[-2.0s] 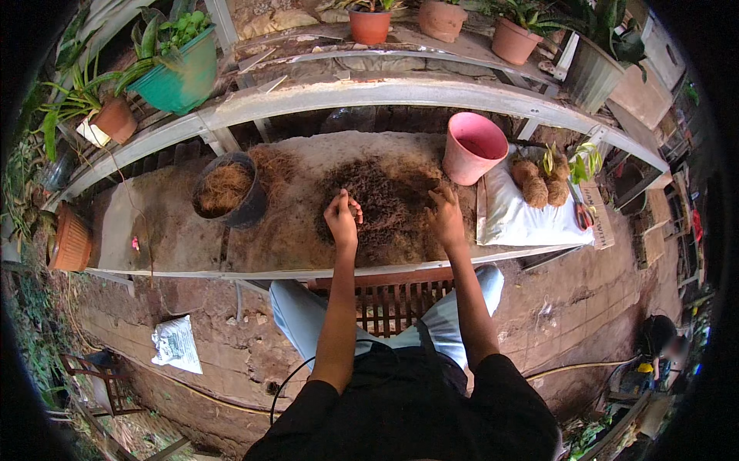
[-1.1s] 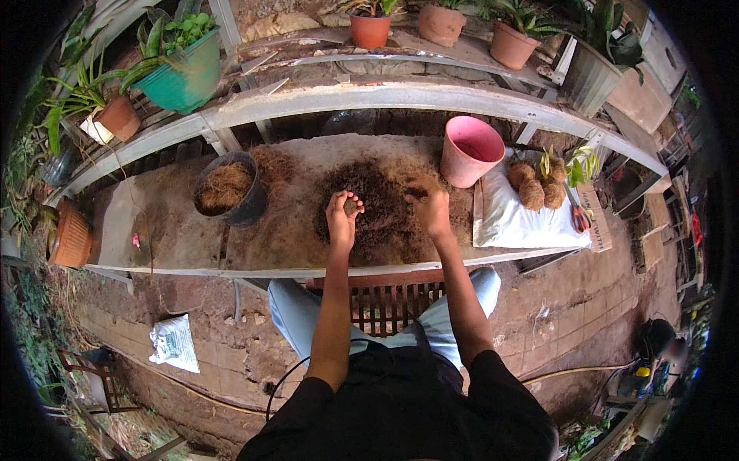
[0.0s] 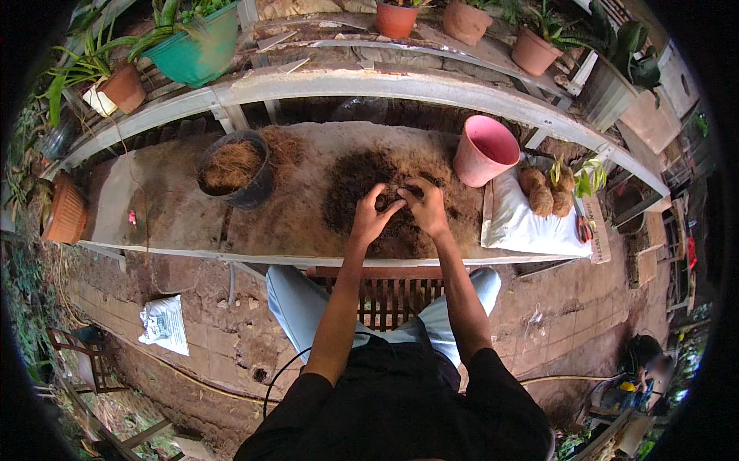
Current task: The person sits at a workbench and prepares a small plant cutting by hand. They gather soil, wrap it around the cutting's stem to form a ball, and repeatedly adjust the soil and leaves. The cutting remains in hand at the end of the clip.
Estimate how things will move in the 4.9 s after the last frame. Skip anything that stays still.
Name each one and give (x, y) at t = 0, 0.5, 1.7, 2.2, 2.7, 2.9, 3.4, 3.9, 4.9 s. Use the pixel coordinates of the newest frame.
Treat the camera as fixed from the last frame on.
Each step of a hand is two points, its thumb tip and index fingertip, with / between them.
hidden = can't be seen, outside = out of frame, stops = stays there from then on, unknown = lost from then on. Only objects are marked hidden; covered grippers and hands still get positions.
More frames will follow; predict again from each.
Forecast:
dark soil ball: (385, 201) (382, 199) (373, 195) (369, 195) (378, 199) (386, 207) (375, 211) (368, 202) (371, 199)
dark soil ball: hidden hidden hidden (439, 189) (432, 209) (411, 210) (437, 204) (441, 194) (432, 211)
left hand: (404, 202)/(390, 188) (399, 196)/(391, 188) (388, 190)/(379, 186) (382, 186)/(378, 178) (391, 196)/(390, 189) (396, 196)/(395, 196) (395, 215)/(395, 207) (373, 179)/(378, 193) (359, 172)/(374, 187)
right hand: (401, 192)/(409, 182) (408, 198)/(413, 187) (448, 174)/(453, 168) (433, 195)/(438, 172) (434, 189)/(430, 186) (401, 203)/(399, 194) (421, 192)/(422, 193) (424, 187)/(428, 185) (442, 197)/(435, 199)

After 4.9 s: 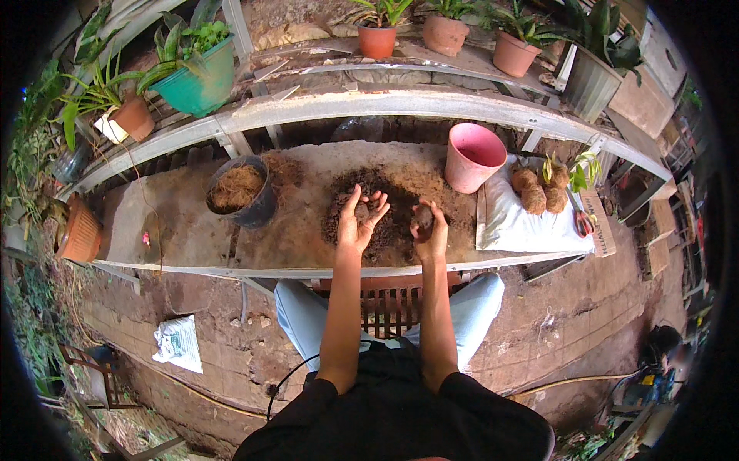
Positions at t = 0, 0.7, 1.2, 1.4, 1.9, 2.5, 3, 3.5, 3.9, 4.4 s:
dark soil ball: (364, 211) (364, 202) (346, 208) (346, 216) (360, 201) (356, 220) (359, 211) (361, 216) (356, 209) (359, 217)
dark soil ball: (424, 218) (430, 232) (432, 223) (431, 224) (426, 222) (428, 224) (429, 226) (432, 233) (440, 225) (441, 234)
left hand: (350, 186)/(365, 199) (350, 187)/(366, 188) (331, 190)/(341, 194) (332, 191)/(341, 205) (347, 189)/(359, 190) (348, 190)/(349, 212) (350, 190)/(365, 198) (355, 192)/(358, 204) (347, 191)/(356, 195) (353, 189)/(357, 208)
right hand: (433, 204)/(426, 207) (431, 211)/(431, 219) (445, 203)/(435, 208) (441, 203)/(433, 211) (436, 201)/(422, 207) (434, 205)/(430, 214) (441, 205)/(429, 207) (434, 210)/(432, 225) (451, 207)/(440, 212) (446, 210)/(443, 225)

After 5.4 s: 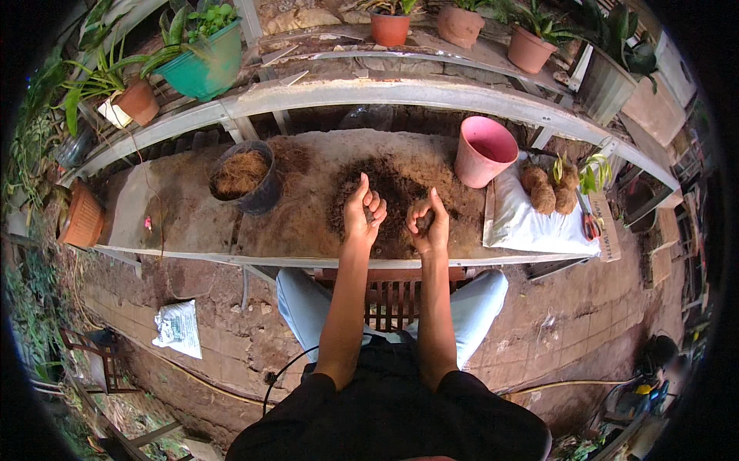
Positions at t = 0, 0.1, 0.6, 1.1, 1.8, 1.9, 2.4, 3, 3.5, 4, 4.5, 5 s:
dark soil ball: (369, 211) (373, 209) (388, 198) (388, 199) (377, 207) (376, 209) (367, 196) (378, 194) (362, 201) (372, 209) (381, 201) (374, 210)
dark soil ball: (424, 220) (422, 228) (415, 214) (414, 218) (436, 228) (438, 228) (446, 221) (443, 228) (445, 218) (436, 233) (433, 215) (434, 231)
left hand: (357, 178)/(367, 202) (362, 176)/(374, 201) (388, 180)/(399, 168) (398, 182)/(403, 189) (382, 179)/(381, 204) (380, 181)/(381, 203) (354, 173)/(365, 183) (364, 176)/(371, 184) (340, 181)/(357, 191) (367, 180)/(369, 202) (372, 179)/(382, 192) (369, 182)/(367, 203)
right hand: (430, 192)/(427, 212) (420, 199)/(424, 223) (398, 206)/(404, 196) (404, 203)/(398, 208) (433, 210)/(429, 220) (435, 209)/(432, 221) (457, 198)/(447, 204) (440, 207)/(441, 217) (456, 200)/(445, 204) (439, 207)/(438, 221) (440, 199)/(432, 202) (433, 208)/(435, 222)

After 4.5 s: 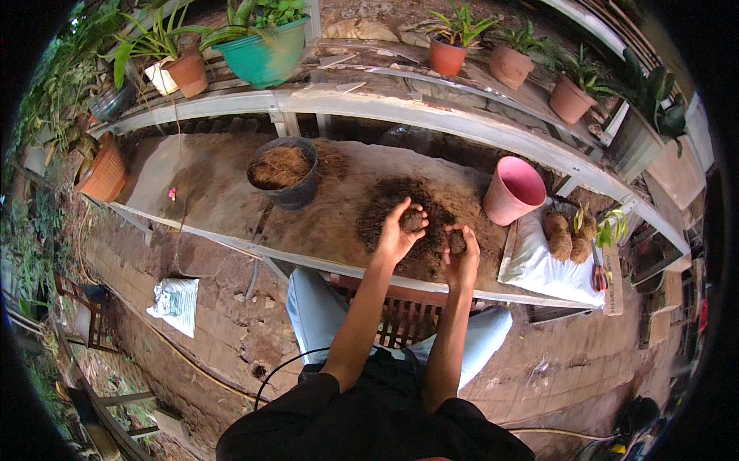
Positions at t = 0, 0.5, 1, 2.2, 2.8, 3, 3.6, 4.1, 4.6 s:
dark soil ball: (411, 220) (403, 227) (405, 221) (402, 223) (400, 225) (399, 230) (406, 217) (402, 230) (397, 225)
dark soil ball: (457, 242) (455, 257) (458, 236) (467, 254) (467, 258) (466, 261) (465, 250) (463, 260) (467, 250)
left hand: (406, 198)/(414, 211) (403, 200)/(397, 219) (402, 201)/(408, 213) (402, 200)/(402, 211) (397, 200)/(399, 213) (397, 199)/(394, 222) (399, 198)/(413, 209) (407, 206)/(403, 218) (390, 200)/(399, 216)
right hand: (467, 227)/(458, 229) (458, 235)/(458, 249) (471, 226)/(462, 226) (476, 235)/(472, 242) (484, 232)/(474, 248) (474, 237)/(472, 256) (479, 231)/(468, 238) (470, 240)/(468, 252) (472, 235)/(470, 236)

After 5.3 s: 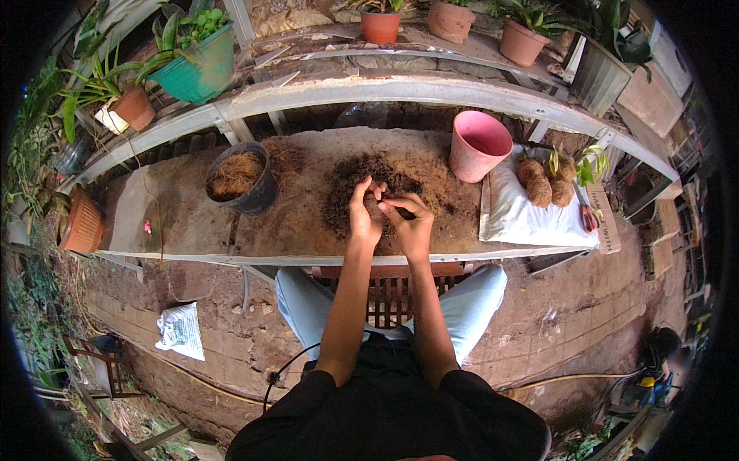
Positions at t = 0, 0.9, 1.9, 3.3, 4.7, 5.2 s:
dark soil ball: (372, 204) (367, 204) (360, 206) (355, 204) (360, 203) (385, 208)
dark soil ball: (405, 212) (435, 210) (447, 217) (446, 228) (442, 226) (446, 220)
left hand: (364, 178)/(373, 195) (355, 179)/(367, 195) (349, 179)/(356, 193) (346, 181)/(354, 191) (358, 181)/(360, 195) (411, 201)/(409, 208)
right hand: (383, 208)/(386, 199) (421, 197)/(422, 200) (455, 196)/(447, 205) (446, 206)/(450, 220) (441, 208)/(445, 215) (450, 202)/(449, 205)

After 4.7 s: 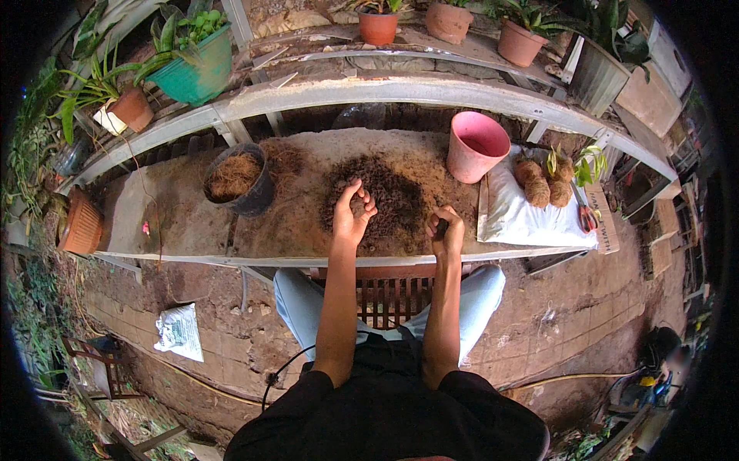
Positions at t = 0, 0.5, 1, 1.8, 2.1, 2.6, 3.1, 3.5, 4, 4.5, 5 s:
dark soil ball: (358, 204) (383, 209) (399, 212) (342, 206) (344, 194) (342, 211) (353, 210) (360, 209) (360, 201) (386, 183) (389, 182)
dark soil ball: (440, 227) (444, 220) (434, 216) (451, 228) (449, 212) (447, 229) (437, 213) (459, 204) stops
left hand: (356, 182)/(357, 196) (409, 202)/(406, 209) (426, 214)/(420, 210) (348, 181)/(352, 201) (334, 180)/(344, 182) (335, 183)/(336, 203) (346, 181)/(351, 191) (357, 183)/(357, 199) (360, 176)/(362, 190) (382, 178)/(385, 169) (389, 176)/(397, 171)
right hand: (439, 208)/(443, 216) (447, 203)/(446, 206) (442, 195)/(438, 200) (454, 204)/(455, 219) (462, 196)/(455, 203) (447, 205)/(450, 217) (431, 214)/(438, 204) (504, 204)/(510, 198) (594, 226)/(596, 227) (602, 225)/(603, 227) (607, 232)/(611, 231)

